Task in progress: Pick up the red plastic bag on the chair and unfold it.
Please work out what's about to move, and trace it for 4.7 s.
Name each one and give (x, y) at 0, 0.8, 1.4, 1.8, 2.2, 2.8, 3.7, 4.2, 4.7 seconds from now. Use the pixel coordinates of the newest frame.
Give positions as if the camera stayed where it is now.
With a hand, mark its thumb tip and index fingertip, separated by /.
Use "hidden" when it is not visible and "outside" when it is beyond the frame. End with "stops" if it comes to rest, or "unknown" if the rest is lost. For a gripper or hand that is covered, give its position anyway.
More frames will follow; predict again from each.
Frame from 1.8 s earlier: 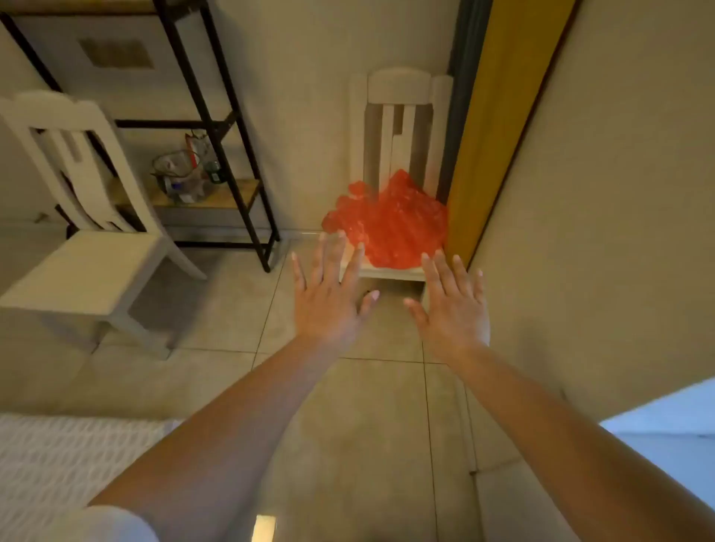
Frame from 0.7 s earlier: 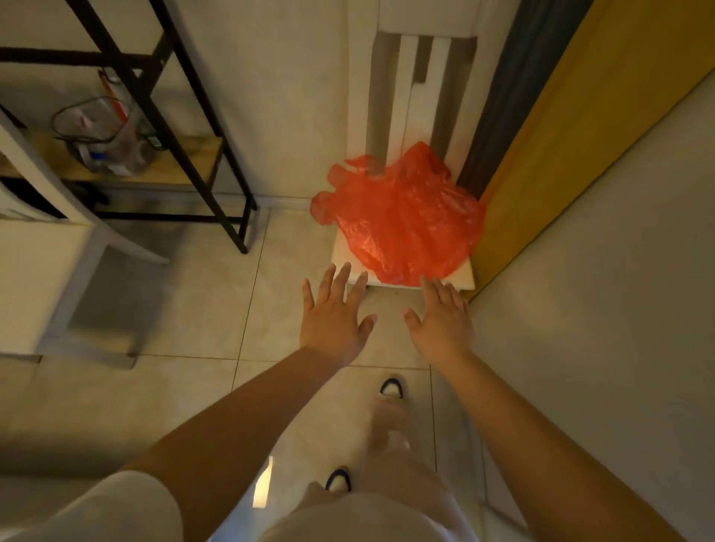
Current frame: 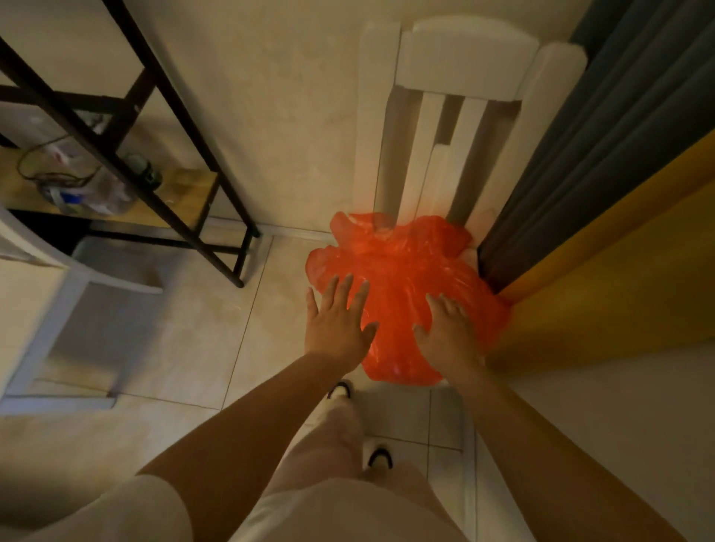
red plastic bag: (404, 293) (405, 290) (411, 289) (401, 298) (376, 296) (388, 407) outside outside outside
left hand: (378, 313)/(365, 270) (391, 258)/(384, 232) (406, 243)/(417, 231) (413, 250)/(413, 248) (409, 303)/(414, 297) (412, 394)/(452, 352) (399, 463)/(426, 430) outside unknown
right hand: (415, 320)/(430, 288) (425, 260)/(426, 252) (446, 261)/(439, 271) (472, 265)/(474, 284) (414, 290)/(427, 300) (454, 411)/(442, 394) outside outside unknown

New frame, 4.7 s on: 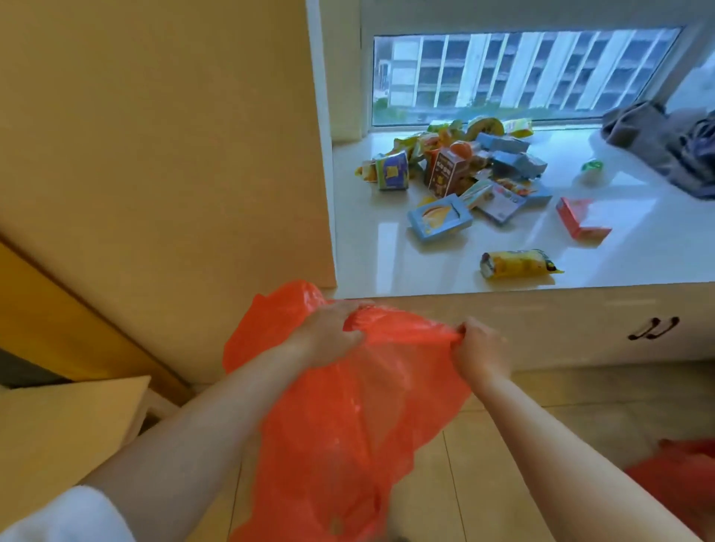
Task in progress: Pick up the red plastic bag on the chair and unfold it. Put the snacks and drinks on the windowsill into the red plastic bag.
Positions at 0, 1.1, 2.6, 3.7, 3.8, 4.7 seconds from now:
red plastic bag: (341, 408) (439, 278) (448, 277) (449, 267) stops
yellow YAO chip bag: (518, 265) (518, 265) (504, 239) (501, 187) (491, 206) (496, 194)
light blue cake box: (439, 218) (439, 218) (439, 218) (447, 153) (444, 135) (425, 266)
left hand: (360, 332)/(374, 303) (402, 226)/(410, 203) (465, 214)/(458, 226) (461, 164)/(435, 139) (465, 146)/(431, 121) (425, 255)/(440, 236)
right hand: (466, 333)/(462, 335) (486, 241)/(490, 229) (509, 240)/(515, 233) (503, 176)/(488, 187) (493, 198)/(481, 204) (488, 196)/(499, 195)

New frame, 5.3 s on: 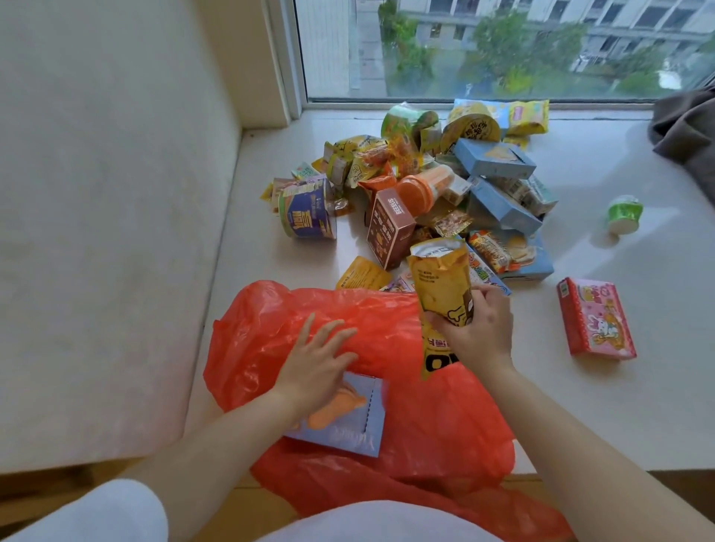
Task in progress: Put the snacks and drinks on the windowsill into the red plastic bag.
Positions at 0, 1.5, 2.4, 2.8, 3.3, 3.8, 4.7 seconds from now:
yellow YAO chip bag: (445, 300) (394, 338) stops
small purple drink carton: (400, 284) (396, 276) (359, 266) (367, 268) (381, 281) (389, 282) (351, 255)
flat yellow snack packet: (364, 276) (363, 265) (373, 287) (378, 289) (395, 300) (388, 290) (371, 266)
green and white milk carton: hidden (430, 261) (444, 267) (450, 285) (448, 307) (447, 306) (436, 278)
flat blue cartoon box: (485, 272) (485, 272) (463, 288) (433, 292) (424, 312) (427, 311) (420, 292)
clear golden snack packet: (424, 239) (424, 239) (424, 239) (424, 239) (429, 254) (431, 251) (424, 226)
left hand: (336, 380)/(348, 363) (397, 289)/(380, 267) (366, 271)/(341, 273) (381, 278)/(357, 277) (394, 289)/(371, 290) (400, 285)/(379, 287) (364, 265)/(344, 255)
right hand: (425, 310)/(453, 304) (417, 286)/(414, 274) (432, 266)/(458, 260) (434, 271)/(457, 269) (430, 290)/(452, 291) (425, 290)/(437, 304) (419, 291)/(439, 261)

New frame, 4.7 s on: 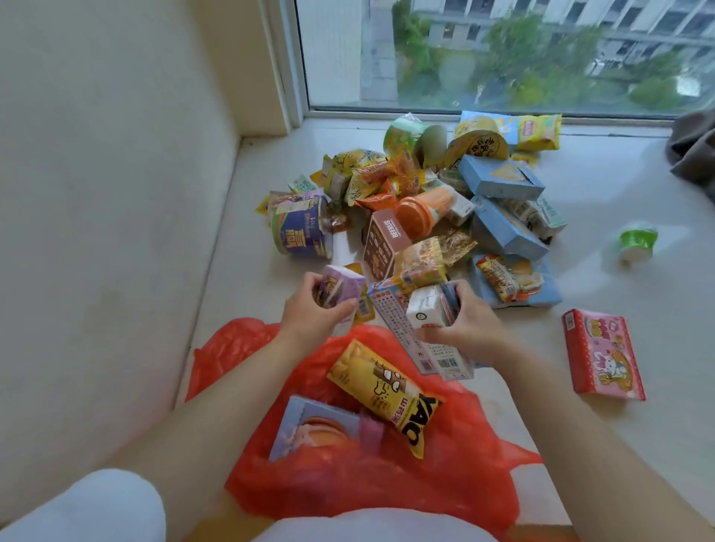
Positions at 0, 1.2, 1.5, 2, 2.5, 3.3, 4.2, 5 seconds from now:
red plastic bag: (363, 436) (342, 430) (347, 431) (353, 420) (355, 410) (352, 395) (327, 370) (333, 381)
small purple drink carton: (341, 288) (282, 373) (269, 392) stops
flat yellow snack packet: (362, 302) (286, 370) (268, 386) stops
green and white milk carton: (431, 318) (345, 419) (340, 416) (314, 400) (315, 396) hidden (324, 387) (324, 387)
flat blue cartoon box: (413, 333) (360, 423) (365, 418) (349, 382) (354, 382) (343, 371) stops
clear golden snack packet: (419, 264) (321, 373) (317, 371) hidden hidden hidden hidden hidden
left hand: (354, 299)/(333, 286) (275, 379)/(283, 369) (272, 364)/(274, 326) (247, 340)/(254, 334) (248, 326)/(237, 315) (189, 317)/(200, 314) (242, 275)/(216, 228) (229, 311)/(179, 271)
right hand: (411, 333)/(435, 299) (327, 439)/(354, 395) (326, 432)/(351, 388) (303, 414)/(326, 357) (307, 410)/(328, 360) (275, 376)/(279, 371) (283, 231)/(288, 253) (263, 266)/(270, 271)

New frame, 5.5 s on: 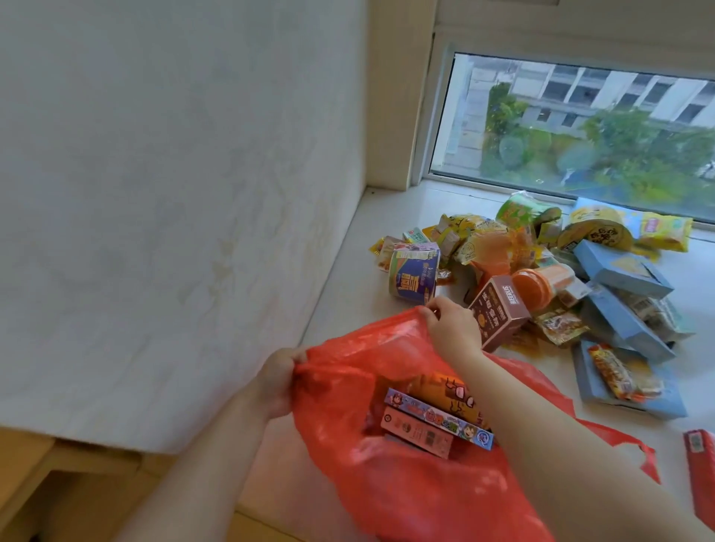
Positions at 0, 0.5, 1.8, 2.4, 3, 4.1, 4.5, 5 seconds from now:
red plastic bag: (430, 436) (430, 455) (437, 455) stops
blue instant noodle cup: (413, 273) (413, 273) (415, 269) (410, 279) (430, 354) (372, 415) (372, 414) (351, 414)
brown BEERUS box: (497, 312) (497, 312) (497, 310) (497, 308) (553, 379) (445, 456) (442, 450) (437, 458)
left hand: (313, 372)/(337, 369) (369, 422)/(381, 357) (445, 279)/(403, 248) (433, 289)/(395, 257) (439, 381)/(416, 308) (391, 440)/(383, 378) (408, 422)/(401, 387) (431, 405)/(415, 374)
right hand: (422, 304)/(423, 311) (415, 335)/(412, 324) (484, 327)/(514, 323) (489, 320)/(507, 309) (560, 383)/(577, 374) (453, 440)/(462, 431) (446, 429)/(487, 388) (444, 427)/(445, 393)

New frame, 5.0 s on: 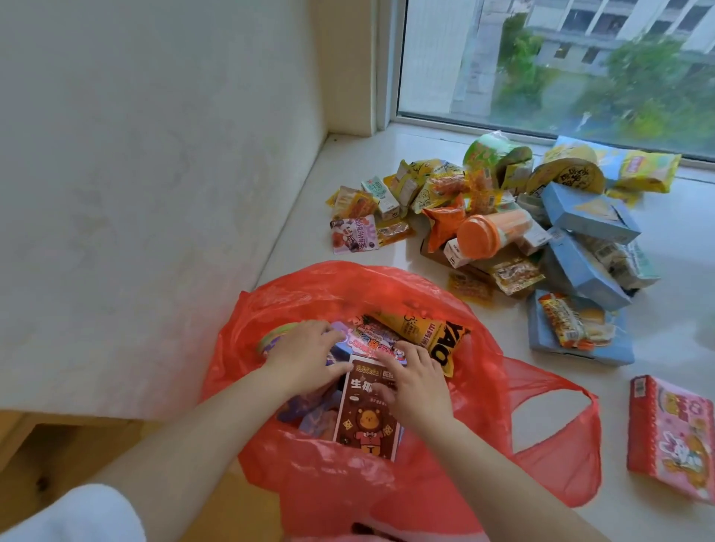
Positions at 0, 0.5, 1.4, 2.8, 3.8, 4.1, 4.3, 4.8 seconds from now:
blue instant noodle cup: (293, 369) (296, 391) (296, 391) (296, 391) (296, 391) (296, 391) (296, 391) hidden
pink drink pouch: (354, 234) (366, 246) (366, 290) (387, 277) (388, 277) (363, 260) (351, 257) (372, 246)
small orange snack packets: (393, 232) (393, 232) (396, 268) (517, 268) (486, 283) (411, 271) (395, 238) (386, 227)
left hand: (355, 358)/(346, 328) (363, 225)/(362, 212) (363, 264)/(345, 249) (410, 251)/(402, 252) (409, 251)/(397, 254) (370, 236)/(360, 242) (352, 232)/(346, 238) (360, 218)/(349, 215)
right hand: (371, 380)/(377, 346) (404, 261)/(405, 246) (396, 265)/(403, 261) (506, 262)/(516, 274) (493, 294)/(495, 292) (422, 277)/(421, 262) (400, 241)/(409, 211) (380, 219)/(387, 221)

